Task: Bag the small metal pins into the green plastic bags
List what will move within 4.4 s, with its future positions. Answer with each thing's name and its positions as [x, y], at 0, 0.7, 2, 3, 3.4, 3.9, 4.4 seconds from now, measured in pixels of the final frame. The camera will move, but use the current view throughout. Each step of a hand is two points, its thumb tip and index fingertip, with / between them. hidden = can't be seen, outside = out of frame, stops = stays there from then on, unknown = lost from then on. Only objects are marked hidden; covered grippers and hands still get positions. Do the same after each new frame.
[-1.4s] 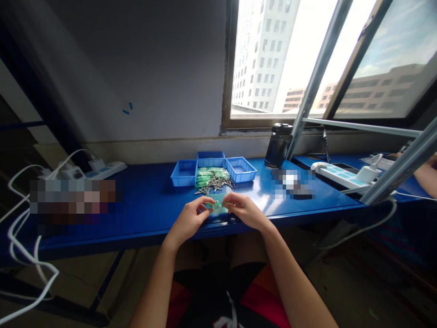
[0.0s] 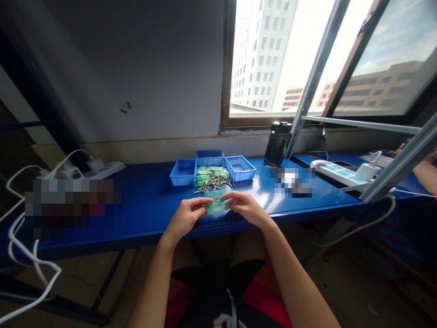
small green plastic bag: [216, 203] [216, 200] [217, 204] [219, 199] [217, 200] [217, 185] [210, 148]
left hand: [206, 210]/[213, 202] [211, 204]/[212, 204] [211, 204]/[210, 210] [212, 204]/[213, 197] [210, 204]/[215, 198] [208, 191]/[211, 187] [212, 188]/[213, 189]
right hand: [230, 206]/[221, 201] [226, 199]/[223, 201] [226, 201]/[225, 201] [225, 200]/[224, 204] [223, 202]/[217, 199] [231, 190]/[221, 188] [218, 156]/[212, 153]

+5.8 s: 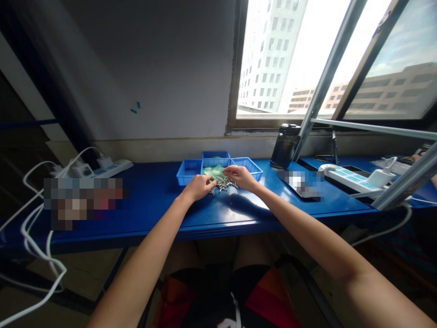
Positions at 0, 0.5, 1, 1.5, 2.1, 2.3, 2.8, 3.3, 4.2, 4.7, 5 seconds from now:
small green plastic bag: [218, 171] [223, 184] [223, 185] [225, 193] [224, 191] [224, 191] [223, 190] stops
left hand: [218, 182]/[216, 186] [220, 188]/[218, 191] [222, 189]/[218, 192] [222, 194]/[218, 197] [222, 193]/[218, 196] [222, 193]/[218, 196] [222, 193]/[218, 196] [220, 191]/[217, 195] [221, 190]/[217, 193] [220, 191]/[214, 196] [222, 194]/[214, 199]
right hand: [225, 173]/[223, 175] [228, 189]/[228, 190] [229, 182]/[231, 184] [234, 185]/[239, 189] [231, 189]/[231, 190] [232, 189]/[231, 190] [232, 189]/[230, 190] [231, 182]/[229, 185] [227, 190]/[230, 191] [227, 190]/[230, 192] [226, 192]/[230, 195]

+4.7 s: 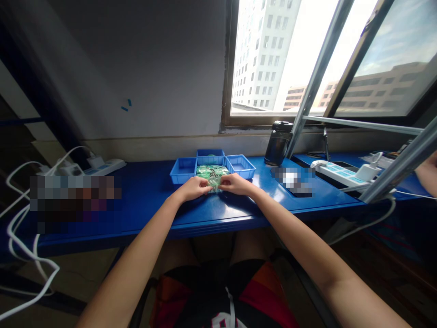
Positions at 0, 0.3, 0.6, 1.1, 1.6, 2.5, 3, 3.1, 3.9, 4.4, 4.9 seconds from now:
left hand: [213, 189]/[207, 194] [215, 191]/[206, 197] [213, 193]/[206, 195] [211, 195]/[208, 194] [216, 194]/[206, 196] [213, 192]/[206, 195] [210, 193]/[212, 194] [210, 193]/[213, 194] [215, 192]/[215, 192] [208, 179]/[212, 189] [213, 181]/[213, 186]

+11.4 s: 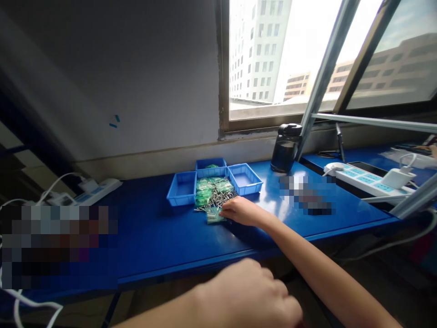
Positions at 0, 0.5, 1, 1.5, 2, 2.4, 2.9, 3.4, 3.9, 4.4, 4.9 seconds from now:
small green plastic bag: [214, 215] [214, 214] [216, 219] [214, 226] [217, 224] [216, 224] [216, 221] [216, 223] stops
right hand: [221, 215]/[231, 220] [219, 216]/[231, 220] [219, 219]/[230, 223] [218, 228]/[227, 235] [224, 223]/[223, 226] [222, 231]/[220, 225] [225, 226]/[225, 225] [222, 234]/[221, 226] [225, 227]/[221, 225] [225, 223]/[223, 217] [226, 225]/[219, 218]

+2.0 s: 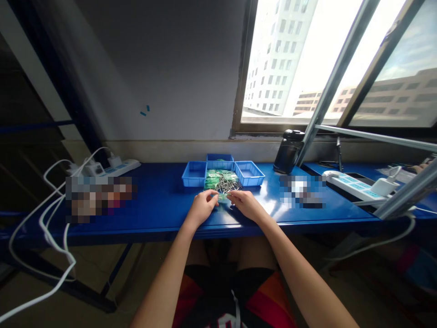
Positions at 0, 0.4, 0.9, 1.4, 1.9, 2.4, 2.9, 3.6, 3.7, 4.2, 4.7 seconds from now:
left hand: [219, 196]/[221, 197] [221, 200]/[221, 197] [223, 203]/[222, 198] [225, 204]/[224, 199] [222, 199]/[222, 193] [220, 196]/[222, 202] [219, 193]/[218, 201] [221, 199]/[219, 200] [221, 199]/[219, 200] [221, 198]/[219, 193] [227, 205]/[229, 198]

